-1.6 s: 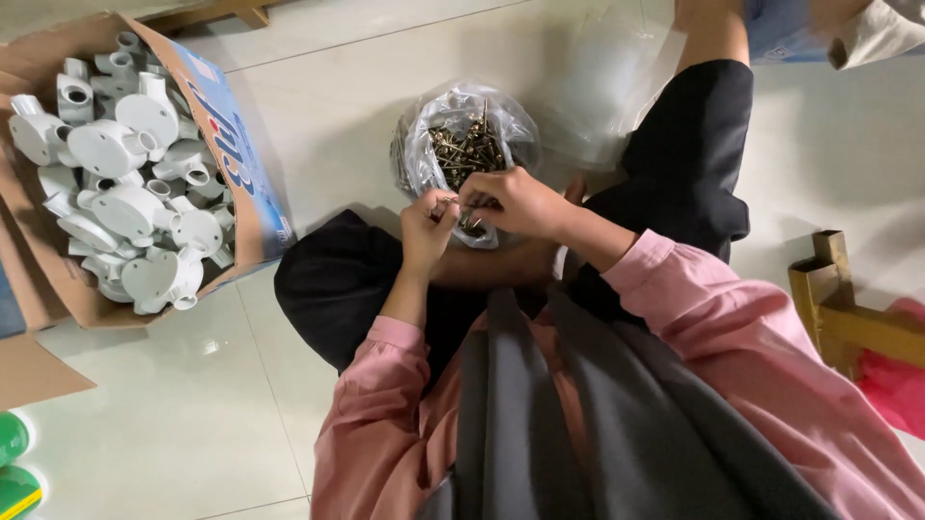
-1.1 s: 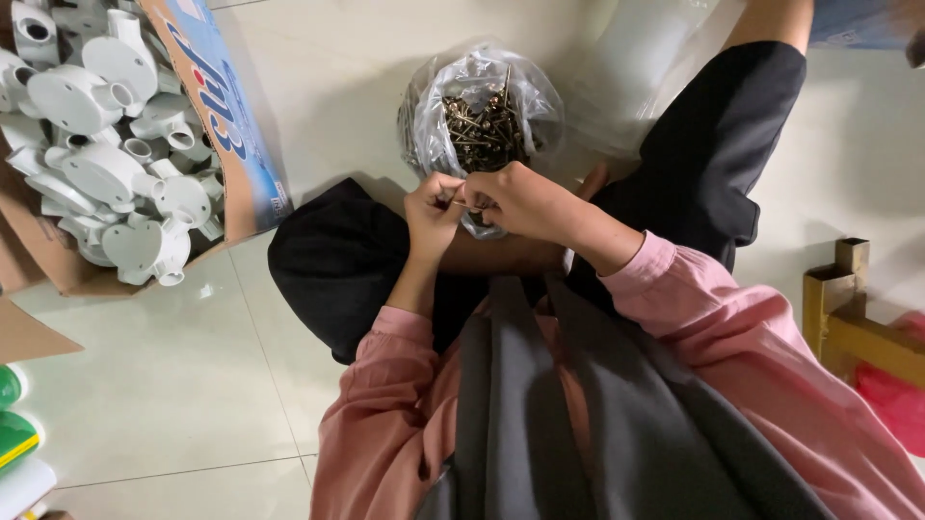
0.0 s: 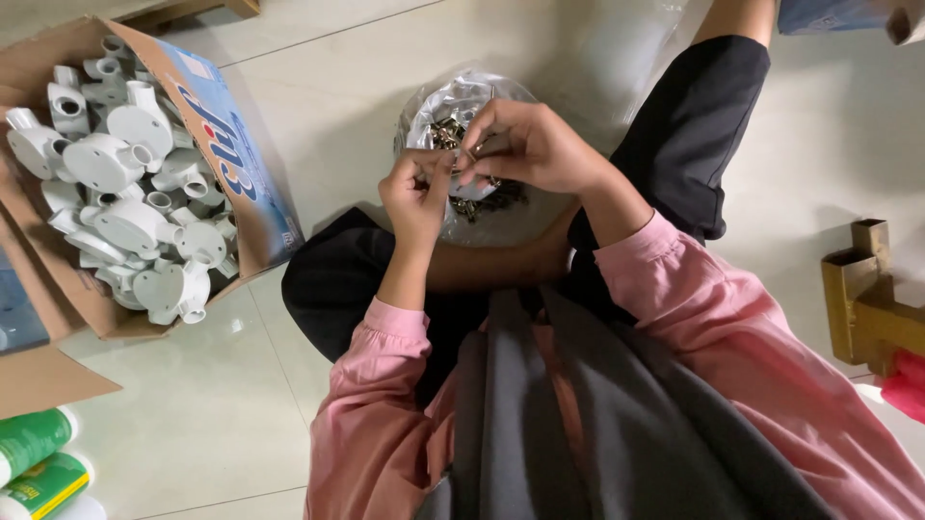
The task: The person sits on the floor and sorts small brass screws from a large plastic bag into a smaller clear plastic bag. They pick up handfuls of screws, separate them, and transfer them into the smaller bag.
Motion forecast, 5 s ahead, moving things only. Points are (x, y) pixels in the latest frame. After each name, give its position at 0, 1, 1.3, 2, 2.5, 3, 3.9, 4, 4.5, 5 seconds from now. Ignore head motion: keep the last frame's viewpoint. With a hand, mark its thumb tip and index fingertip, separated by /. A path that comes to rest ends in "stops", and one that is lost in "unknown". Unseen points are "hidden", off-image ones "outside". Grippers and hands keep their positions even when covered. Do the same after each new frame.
small clear plastic bag: (468, 182) (469, 183) (470, 186) (471, 183) (462, 173) (466, 159) (470, 158) (468, 157) (454, 146) (440, 157)
handful of brass screws: (470, 153) (464, 162) (468, 176) hidden hidden hidden hidden hidden hidden hidden
left hand: (448, 159)/(446, 164) (446, 168)/(446, 170) (446, 171)/(446, 173) (450, 172)/(448, 172) (446, 192)/(440, 180) (446, 161)/(449, 151) (442, 159)/(443, 162) (440, 155)/(439, 166) (425, 169)/(438, 155) (433, 175)/(427, 187)
right hand: (474, 165)/(468, 151) (469, 164)/(460, 147) (490, 184)/(481, 178) (479, 180)/(461, 155) (487, 165)/(471, 147) (470, 129)/(468, 115) (503, 178)/(496, 179) (497, 176)/(502, 177) (486, 165)/(480, 131) (481, 164)/(483, 140)

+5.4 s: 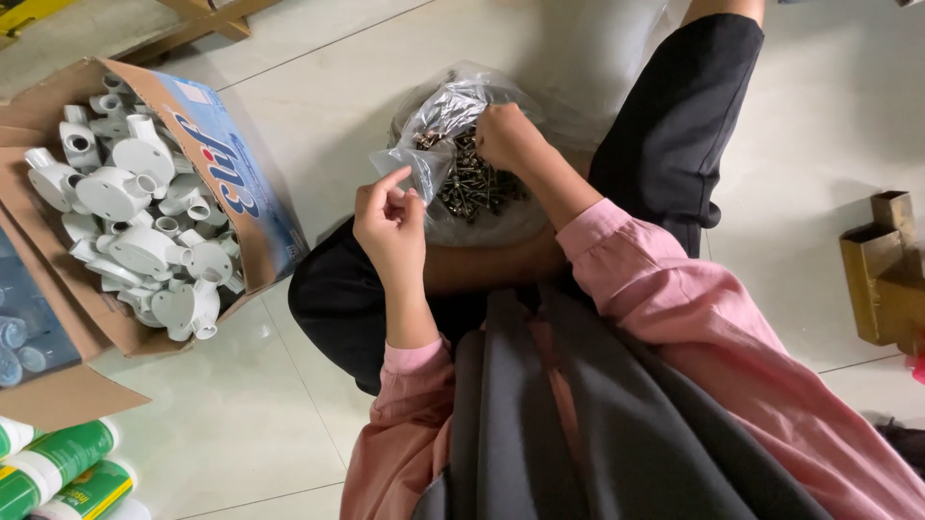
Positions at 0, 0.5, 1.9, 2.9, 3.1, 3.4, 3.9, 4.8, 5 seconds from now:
small clear plastic bag: (416, 172) (436, 181) (449, 195) (447, 184) (446, 193) stops
handful of brass screws: hidden (460, 156) (439, 187) (469, 152) (461, 173) (459, 174) (460, 180) (459, 182) (459, 191)
left hand: (403, 194)/(404, 172) (431, 203)/(417, 160) (472, 201)/(439, 164) (456, 203)/(429, 161) (456, 201)/(430, 160) (455, 199)/(425, 156) (452, 199)/(424, 156) (455, 201)/(423, 158) (461, 197)/(422, 158)
right hand: (488, 138)/(487, 150) (460, 146)/(461, 159) (448, 189)/(440, 188) (463, 150)/(452, 152) (451, 185)/(447, 189) (444, 185)/(443, 182) (444, 197)/(441, 197) (433, 196)/(421, 197) (447, 214)/(408, 193)

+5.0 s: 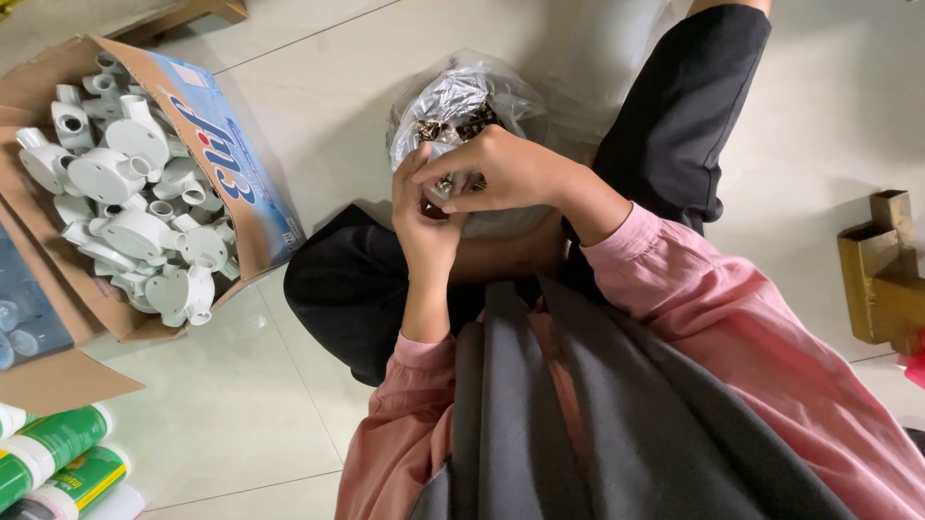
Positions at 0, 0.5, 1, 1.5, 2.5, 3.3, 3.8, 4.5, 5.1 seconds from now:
right hand: (449, 205)/(411, 183) (507, 139)/(491, 152) (478, 146)/(470, 125) (484, 140)/(486, 145) (470, 166)/(455, 160) (453, 192)/(450, 168) (462, 186)/(451, 171) (444, 186)/(446, 166) (451, 185)/(449, 167)

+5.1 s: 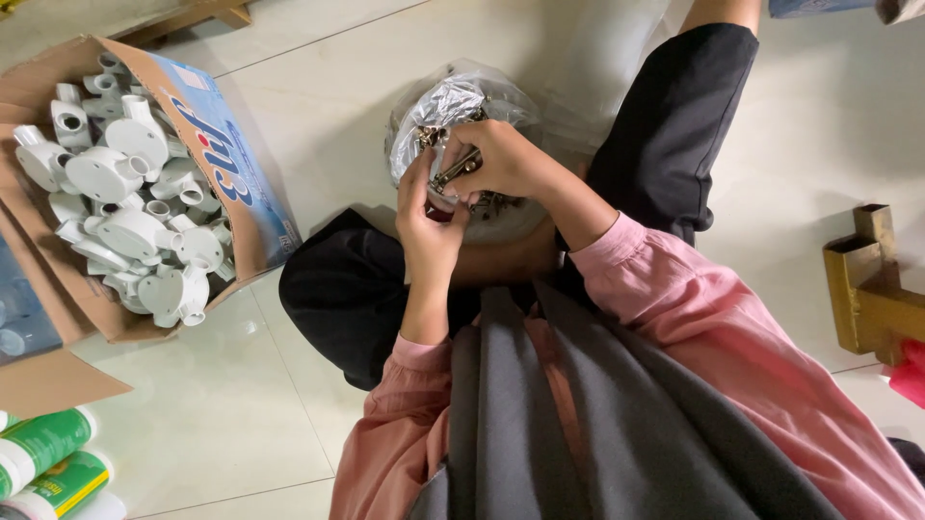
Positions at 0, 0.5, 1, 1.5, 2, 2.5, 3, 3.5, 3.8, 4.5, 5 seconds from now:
handful of brass screws: (460, 166) (455, 162) (446, 169) (436, 182) (440, 181) (455, 158) (461, 154) hidden hidden hidden hidden
right hand: (450, 188)/(447, 171) (455, 170)/(441, 162) (441, 177)/(429, 167) (455, 183)/(423, 186) (448, 191)/(426, 182) (456, 169)/(443, 166) (443, 170)/(449, 168) (440, 162)/(436, 162) (440, 142)/(448, 151) (444, 150)/(433, 140) (444, 165)/(419, 162)

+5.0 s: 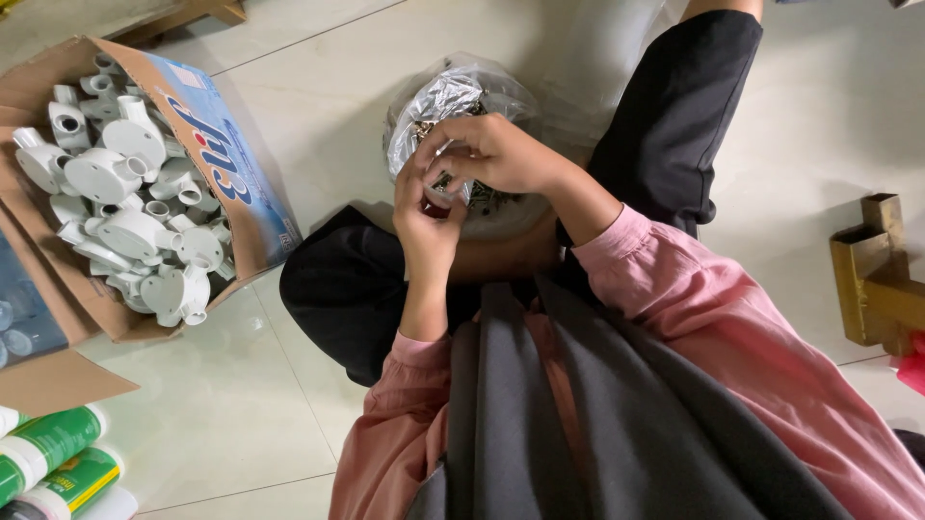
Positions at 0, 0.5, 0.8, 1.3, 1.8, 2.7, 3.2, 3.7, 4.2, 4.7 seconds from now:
small clear plastic bag: (447, 182) (436, 180) (434, 171) (427, 164) (435, 174) (426, 164) (423, 162) (424, 171) stops
left hand: (451, 196)/(419, 151) (453, 186)/(411, 145) (423, 191)/(399, 144) (404, 169)/(404, 171) (413, 168)/(416, 175) (402, 167)/(400, 163) (384, 168)/(385, 164) (395, 173)/(399, 170) (399, 183)/(391, 179) (389, 183)/(385, 200)
right hand: (441, 161)/(416, 159) (452, 181)/(443, 172) (457, 151)/(453, 143) (449, 135)/(448, 122) (438, 158)/(430, 163) (443, 155)/(435, 136) (448, 129)/(438, 106) (430, 153)/(420, 130) (438, 153)/(426, 130) (472, 169)/(471, 141)

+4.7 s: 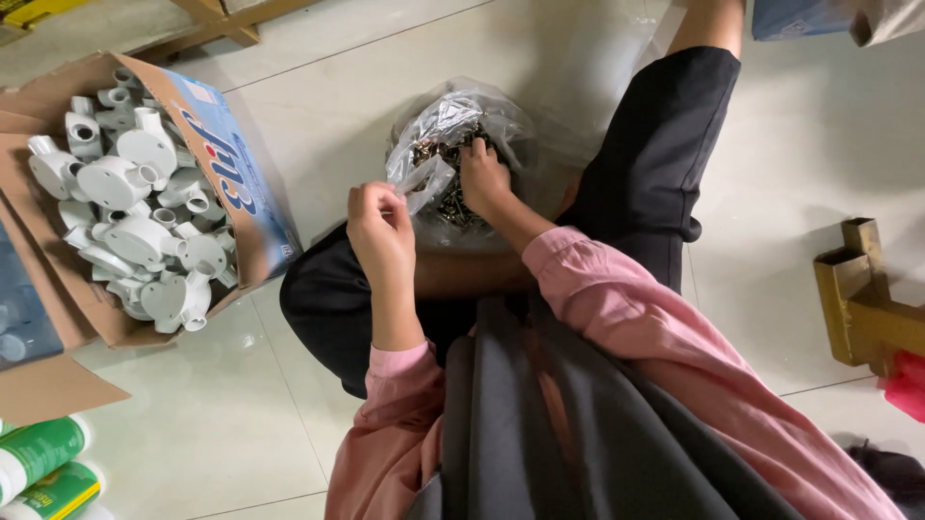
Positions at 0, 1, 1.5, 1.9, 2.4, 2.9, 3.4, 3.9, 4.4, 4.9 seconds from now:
small clear plastic bag: (425, 183) (423, 185) (426, 188) (434, 189) (442, 198) (440, 201) stops
handful of brass screws: hidden hidden hidden (467, 154) (467, 173) (460, 174) (459, 172) (458, 179) (456, 190) hidden
left hand: (397, 194)/(393, 209) (397, 215)/(404, 172) (399, 215)/(405, 174) (409, 213)/(421, 177) (420, 211)/(429, 179) stops
right hand: (473, 186)/(473, 160) (485, 167)/(487, 157) (478, 146)/(470, 147) (478, 143)/(468, 146) (458, 184)/(452, 183) (444, 186)/(435, 173) (440, 182)/(433, 167) (441, 188)/(429, 185) (438, 208)/(429, 191) (440, 192)/(434, 187)

